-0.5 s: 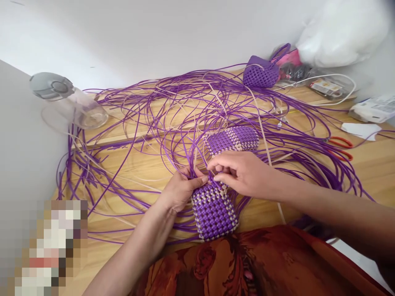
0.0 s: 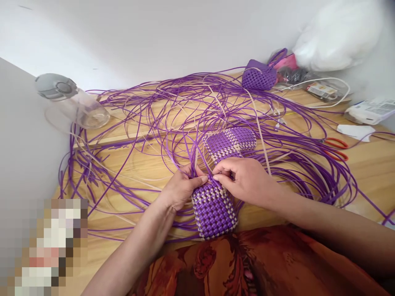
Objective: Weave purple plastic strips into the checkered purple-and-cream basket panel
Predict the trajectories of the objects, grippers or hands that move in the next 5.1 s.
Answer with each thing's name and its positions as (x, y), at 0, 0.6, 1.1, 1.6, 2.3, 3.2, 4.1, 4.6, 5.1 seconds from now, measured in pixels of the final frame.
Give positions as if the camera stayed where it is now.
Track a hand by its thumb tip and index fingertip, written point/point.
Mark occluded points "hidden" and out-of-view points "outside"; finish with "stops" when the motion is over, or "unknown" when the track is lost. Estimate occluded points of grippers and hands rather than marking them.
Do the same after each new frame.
checkered purple-and-cream woven panel: (216, 187) (218, 186) (220, 185) (223, 184) (228, 184) (232, 189) (227, 187) (226, 187) (223, 185)
purple plastic weaving strip: (210, 174) (216, 181) (221, 190) (222, 189) (227, 191) (211, 136) (210, 141) (213, 155) hidden
left hand: (211, 178)/(204, 178) (212, 179)/(204, 179) (214, 177)/(209, 181) (217, 178)/(207, 184) (224, 185)/(219, 187) (226, 185)/(222, 188) (219, 184)/(219, 183) (217, 191)/(218, 179) (214, 195)/(221, 178)
right hand: (217, 176)/(217, 177) (223, 186)/(223, 185) (232, 203)/(234, 202) (229, 198)/(233, 199) (232, 201)/(239, 204) (212, 137)/(222, 144) (211, 144)/(220, 151) (217, 153)/(224, 160) (231, 185)/(228, 168)

